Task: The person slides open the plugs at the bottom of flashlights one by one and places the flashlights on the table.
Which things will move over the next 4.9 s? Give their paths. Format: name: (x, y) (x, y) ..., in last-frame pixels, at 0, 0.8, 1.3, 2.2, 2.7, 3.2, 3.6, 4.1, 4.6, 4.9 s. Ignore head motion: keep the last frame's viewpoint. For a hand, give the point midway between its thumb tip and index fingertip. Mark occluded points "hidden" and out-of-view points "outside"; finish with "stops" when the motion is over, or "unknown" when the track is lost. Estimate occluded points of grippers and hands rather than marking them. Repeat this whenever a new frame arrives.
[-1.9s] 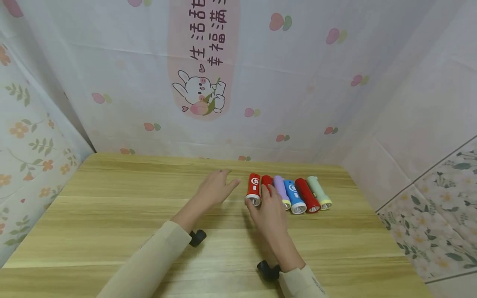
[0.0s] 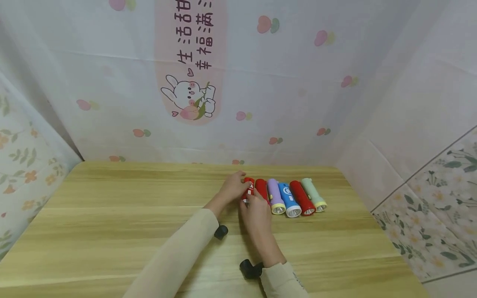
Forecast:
red flashlight with white logo and rim: (247, 192) (243, 192) (240, 194) (235, 193) (231, 192) (227, 192) (225, 193) stops
left hand: (251, 179) (248, 185) (245, 184) (239, 179) (234, 177) (231, 177) (228, 177) stops
right hand: (246, 200) (239, 203) (236, 202) (239, 195) (234, 197) (230, 199) (227, 199) (225, 199) (223, 200) (222, 197)

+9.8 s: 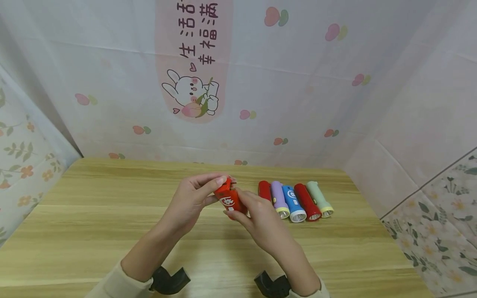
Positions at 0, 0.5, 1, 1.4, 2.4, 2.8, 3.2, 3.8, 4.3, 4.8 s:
red flashlight with white logo and rim: (230, 199) (229, 198) (228, 198) (228, 199) (227, 200) (227, 201) (225, 201) (225, 200) (220, 203) (214, 208)
left hand: (230, 179) (230, 180) (230, 181) (230, 181) (230, 182) (230, 182) (229, 181) (229, 182) (225, 181) (220, 184)
right hand: (229, 206) (228, 207) (228, 209) (227, 210) (226, 211) (226, 212) (224, 211) (222, 207) (216, 211) (211, 214)

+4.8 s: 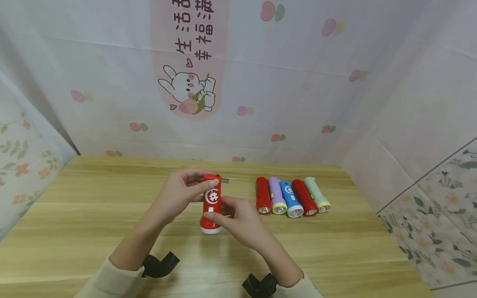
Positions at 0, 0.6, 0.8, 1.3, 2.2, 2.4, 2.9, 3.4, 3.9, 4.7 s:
red flashlight with white logo and rim: (212, 204) (206, 210) (205, 211) (204, 213) (198, 214) (196, 215) (195, 217) (192, 217) stops
left hand: (218, 180) (215, 189) (215, 191) (213, 193) (209, 196) (207, 198) (205, 201) (201, 201) stops
right hand: (209, 210) (204, 216) (203, 217) (203, 219) (201, 220) (199, 222) (200, 227) (195, 225) stops

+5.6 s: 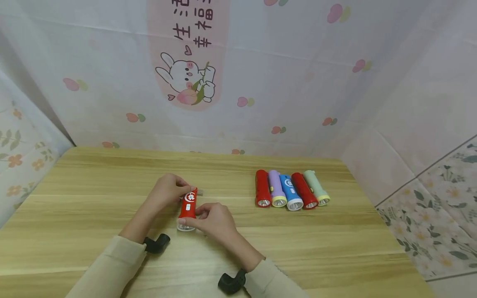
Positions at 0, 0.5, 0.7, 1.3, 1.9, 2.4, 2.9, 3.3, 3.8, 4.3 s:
left hand: (194, 191) (193, 191) (193, 190) (193, 189) (201, 184) (229, 180) (248, 177) (253, 178) (257, 178) (258, 180)
right hand: (188, 219) (187, 218) (193, 214) (207, 204) (233, 190) (253, 182) (263, 187) (265, 189) (265, 190) (261, 195)

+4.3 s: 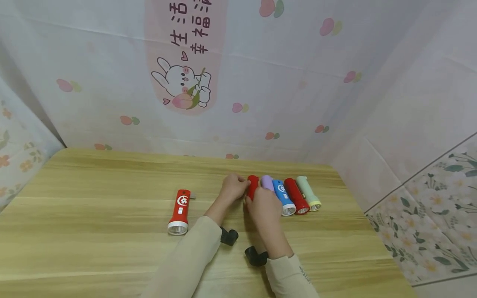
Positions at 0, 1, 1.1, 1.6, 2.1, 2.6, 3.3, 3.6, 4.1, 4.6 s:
plain red flashlight: (252, 190) (249, 189) (249, 189) (248, 187) (244, 183) (239, 182) (233, 187) (229, 188) (222, 189) (217, 184)
left hand: (251, 185) (252, 185) (252, 184) (251, 176) (248, 169) (243, 165) (237, 167) (235, 167) (230, 170) (227, 173)
right hand: (254, 200) (250, 200) (249, 199) (249, 193) (246, 188) (240, 186) (232, 185) (228, 186) (224, 189) (220, 191)

